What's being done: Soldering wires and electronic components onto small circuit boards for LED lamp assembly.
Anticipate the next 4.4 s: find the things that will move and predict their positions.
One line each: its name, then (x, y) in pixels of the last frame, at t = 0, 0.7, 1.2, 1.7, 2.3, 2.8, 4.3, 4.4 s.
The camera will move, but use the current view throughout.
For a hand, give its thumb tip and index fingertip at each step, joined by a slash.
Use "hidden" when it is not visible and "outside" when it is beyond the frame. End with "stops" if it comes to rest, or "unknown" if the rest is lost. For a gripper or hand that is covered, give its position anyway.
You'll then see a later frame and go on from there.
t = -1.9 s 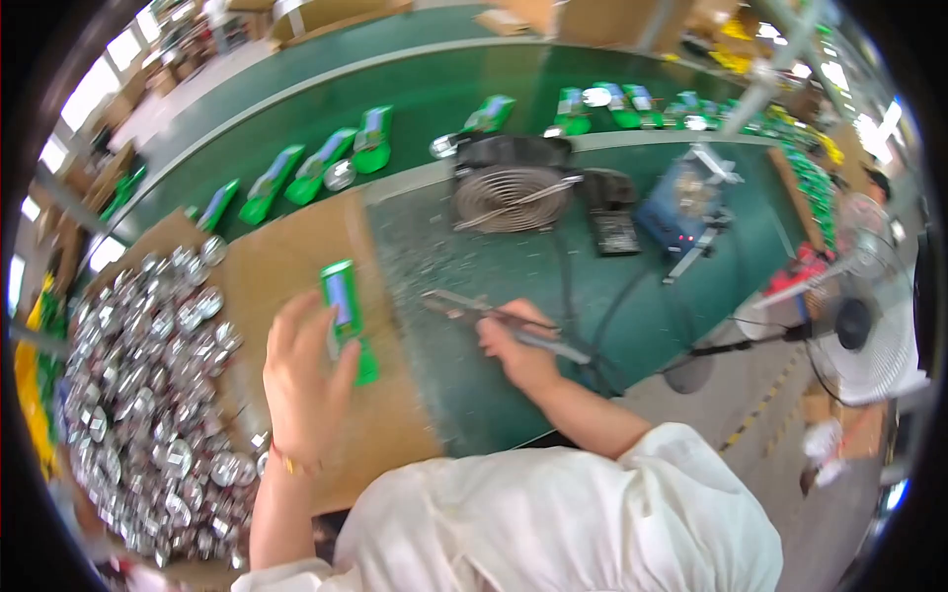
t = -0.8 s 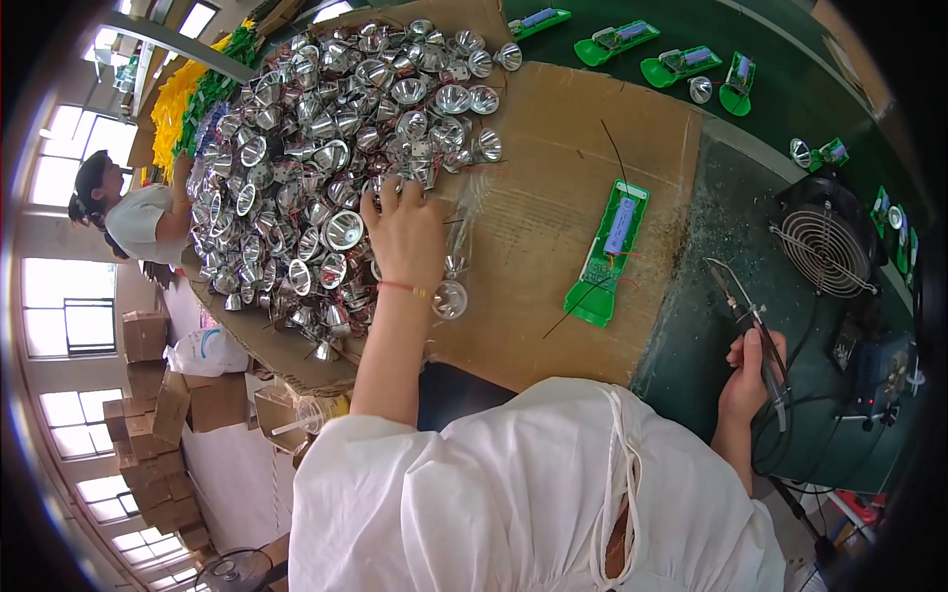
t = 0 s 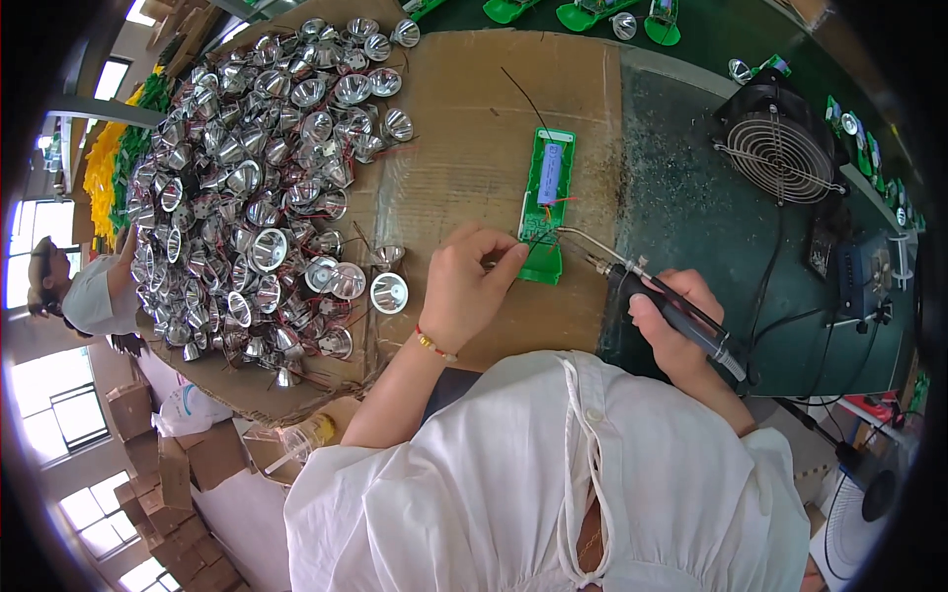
soldering iron: (662, 306) (656, 299) (659, 294) (659, 296) (664, 299) (659, 300) (682, 286) (692, 283)
right hand: (634, 297)/(648, 284) (622, 286)/(636, 279) (628, 278)/(639, 272) (630, 281)/(640, 275) (634, 286)/(644, 277) (625, 288)/(636, 280) (659, 270)/(669, 263) (668, 268)/(677, 261)

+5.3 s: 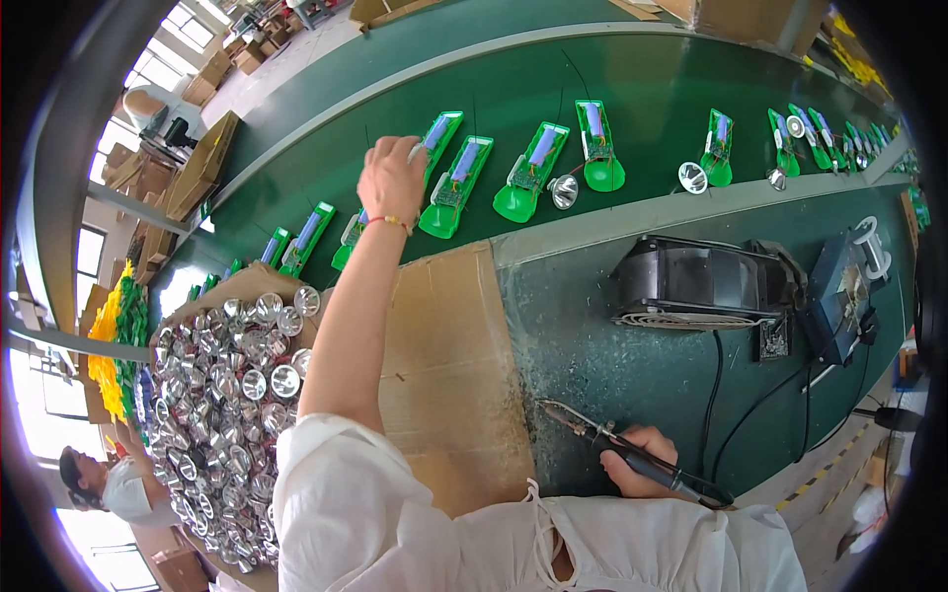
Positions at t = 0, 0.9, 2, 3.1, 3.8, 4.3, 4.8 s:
soldering iron: (637, 456) (621, 439) (620, 456) (595, 484) stops
green lamp housing with battery: (437, 142) (457, 164) stops
green lamp housing with battery: (530, 172) (436, 364) (459, 426) stops
green lamp housing with battery: (456, 185) (385, 364) (394, 414) stops
silver LED reflector cup: (418, 154) (430, 234) stops
silver LED reflector cup: hidden hidden (375, 503) (434, 515) hidden hidden (448, 498)
left hand: (429, 158)/(419, 146) (411, 400)/(406, 400) (402, 504)/(362, 489) (434, 481)/(432, 472) (465, 462)/(443, 440) (466, 461)/(439, 436) (455, 471)/(449, 470)
right hand: (601, 454)/(619, 441) (593, 436)/(603, 427) (586, 451)/(595, 444) (572, 482)/(584, 466) (551, 476)/(563, 463) (563, 477)/(574, 464) (558, 481)/(569, 466)

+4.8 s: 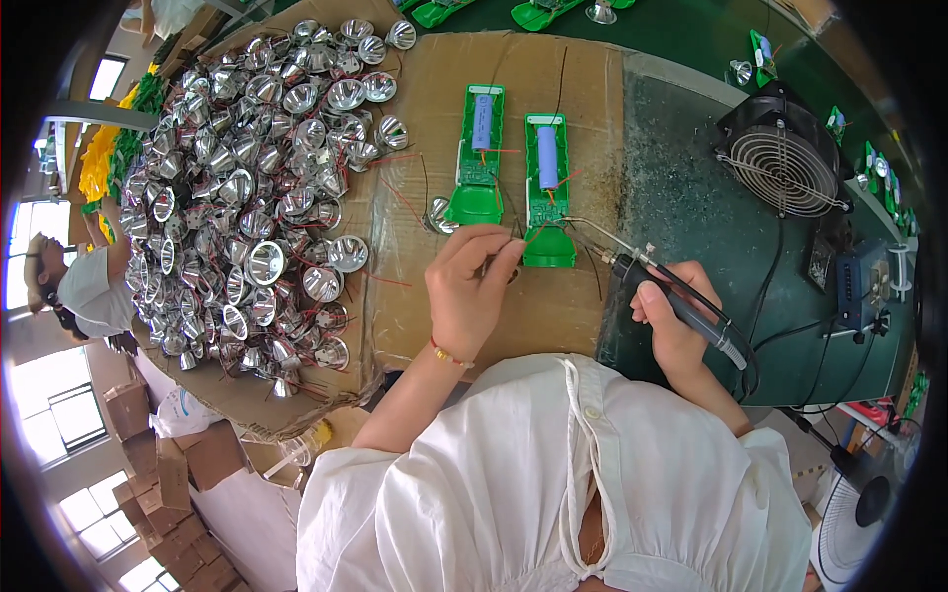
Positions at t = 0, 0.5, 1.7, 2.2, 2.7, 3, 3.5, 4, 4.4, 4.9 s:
soldering iron: (675, 299) (667, 284) (698, 293) (719, 299) (710, 313) (720, 290) (727, 288) (679, 345) (672, 338) (682, 337)
green lamp housing with battery: (548, 189) (548, 189) (545, 196) (687, 76) (737, 51) stops
green lamp housing with battery: (542, 12) (542, 12) (542, 12) (542, 12) (603, 1) (608, 112) (579, 222) stops
silver LED reflector cup: (508, 271) hidden hidden hidden (707, 49) stops
silver LED reflector cup: (440, 216) (440, 216) (440, 216) (440, 216) (440, 216) (440, 216) (440, 216) (511, 280) hidden hidden
left hand: (520, 245)/(512, 242) (526, 223)/(518, 232) (526, 245)/(513, 249) (636, 91)/(620, 93) (587, 31)/outside (593, 166)/(596, 102) (418, 198)/(407, 202) (536, 268)/(530, 263) (545, 258)/(536, 257) (542, 254)/(533, 257)
right hand: (642, 282)/(651, 275) (636, 266)/(643, 257) (676, 272)/(682, 267) (696, 276)/(702, 275) (684, 283)/(692, 283) (701, 273)/(706, 271) (715, 270)/(716, 267) (652, 326)/(665, 317) (639, 317)/(652, 310) (654, 314)/(662, 307)

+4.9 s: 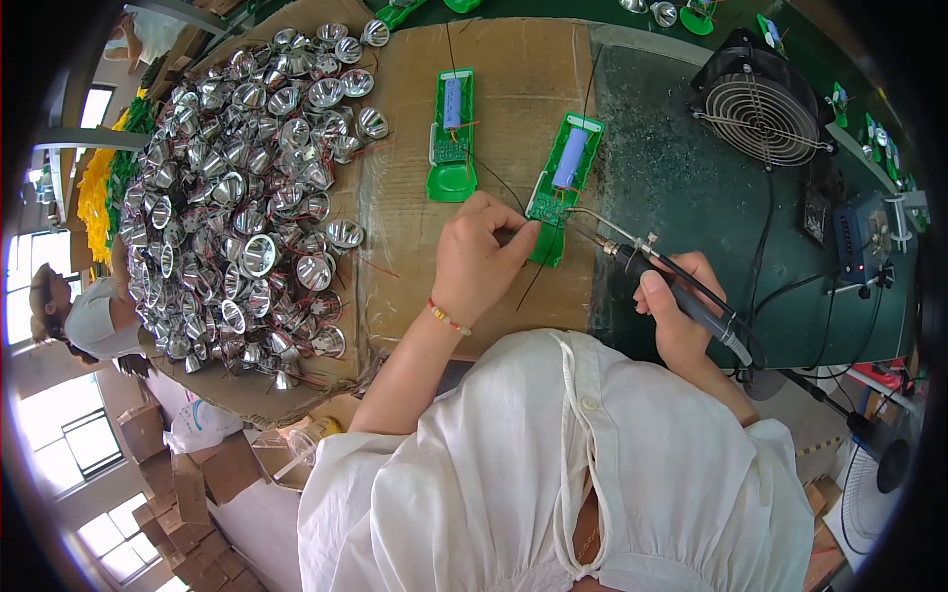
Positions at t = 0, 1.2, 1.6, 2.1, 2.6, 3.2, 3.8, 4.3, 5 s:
soldering iron: (677, 295) (670, 283) (673, 284) (665, 280) (676, 285) (676, 292) (672, 293) (684, 297) (699, 268)
green lamp housing with battery: (561, 186) (561, 186) (561, 186) (561, 186) (561, 186) (561, 186) (561, 186) (561, 186) (615, 45)
silver LED reflector cup: hidden (511, 276) hidden hidden hidden hidden hidden hidden (598, 113)
left hand: (528, 225)/(519, 229) (531, 224)/(521, 236) (516, 225)/(514, 239) (530, 228)/(521, 232) (527, 226)/(518, 230) (533, 235)/(526, 226) (534, 228)/(527, 230) (534, 231)/(525, 232) (579, 63)/(570, 69)
right hand: (645, 272)/(654, 266) (634, 263)/(644, 258) (639, 264)/(649, 259) (630, 264)/(639, 257) (646, 266)/(653, 259) (643, 274)/(652, 267) (638, 279)/(654, 270) (654, 278)/(664, 268) (678, 247)/(686, 251)

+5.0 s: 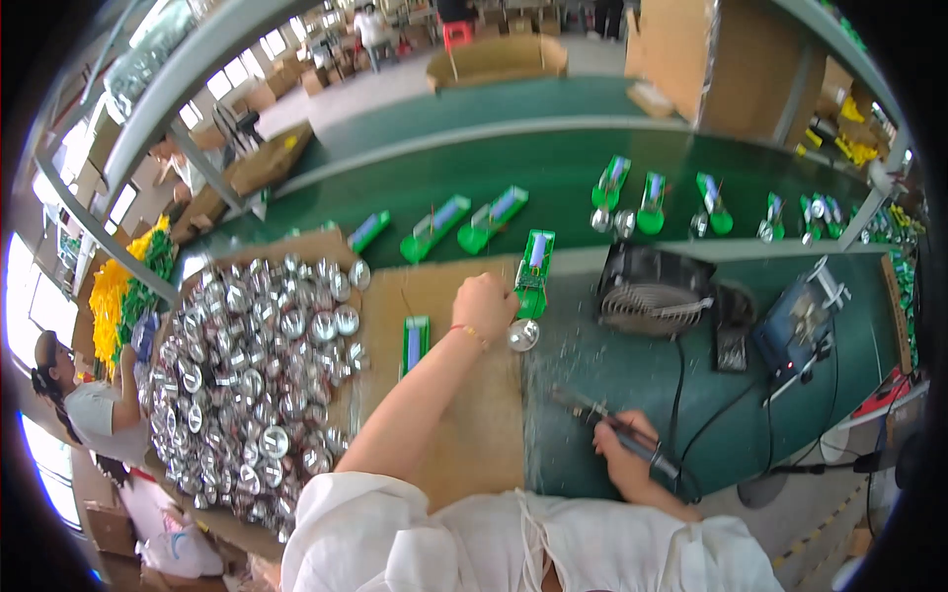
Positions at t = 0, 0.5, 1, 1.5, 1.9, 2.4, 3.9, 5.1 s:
soldering iron: (622, 434) (621, 423) (624, 431) (623, 434) (613, 448) (582, 471) (580, 470) (572, 462)
green lamp housing with battery: (415, 348) (419, 365) (466, 418) stops
green lamp housing with battery: (533, 272) (547, 226) stops
silver LED reflector cup: (523, 334) (541, 252) stops
silver LED reflector cup: hidden hidden hidden hidden (399, 455) (437, 465) hidden (456, 485)
left hand: (508, 294)/(504, 298) (444, 365)/(424, 325) (303, 346)/(256, 328) (368, 407)/(366, 405) (409, 427)/(413, 421) (460, 452)/(455, 455) (462, 457)/(458, 453) (463, 443)/(456, 452)
right hand: (600, 423)/(609, 424) (593, 414)/(601, 415) (595, 421)/(603, 421) (593, 424)/(602, 422) (588, 440)/(596, 438) (551, 471)/(564, 460) (553, 462)/(563, 455) (545, 454)/(552, 448)

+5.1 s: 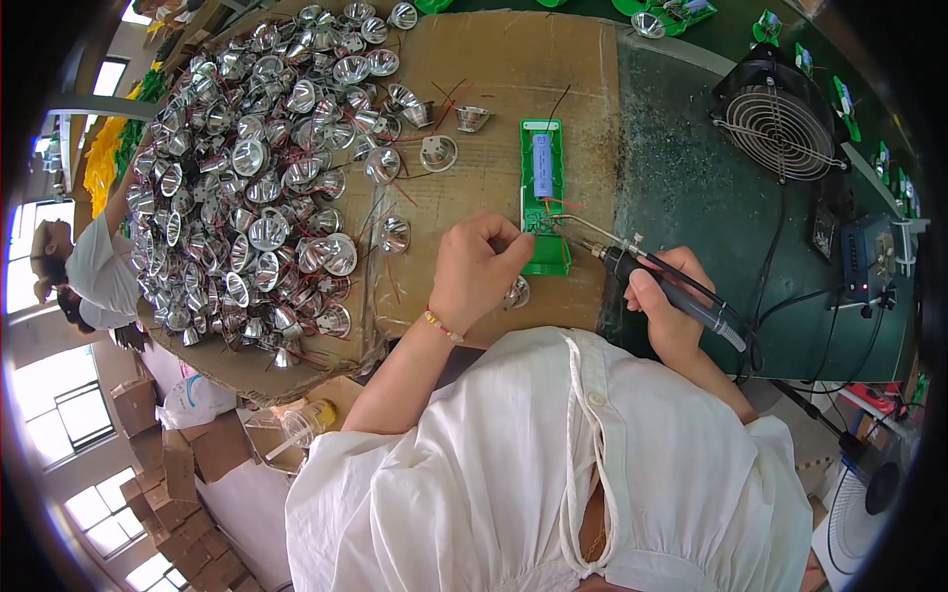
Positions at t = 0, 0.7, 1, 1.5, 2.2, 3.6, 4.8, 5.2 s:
soldering iron: (667, 289) (709, 257) (701, 264) (692, 275) (684, 249) (718, 255) (674, 265) (666, 256)
green lamp housing with battery: (542, 197) (564, 74) outside outside stops
green lamp housing with battery: outside outside outside outside (511, 111) (548, 162) stops
silver LED reflector cup: (514, 292) (541, 142) outside outside stops
silver LED reflector cup: (472, 118) (472, 118) (472, 118) hidden hidden (447, 189) hidden (506, 251)
left hand: (525, 234)/(512, 245) (533, 118)/(525, 123) outside (607, 0)/outside (488, 176)/(471, 154) (450, 140)/(436, 143) (530, 198)/(520, 203) (532, 201)/(522, 207)
right hand: (637, 269)/(644, 263) (691, 232)/(695, 235) (672, 247)/(681, 246) (659, 245)/(673, 242) (661, 220)/(665, 221) (702, 230)/(703, 232) (641, 241)/(650, 237) (632, 233)/(637, 229)

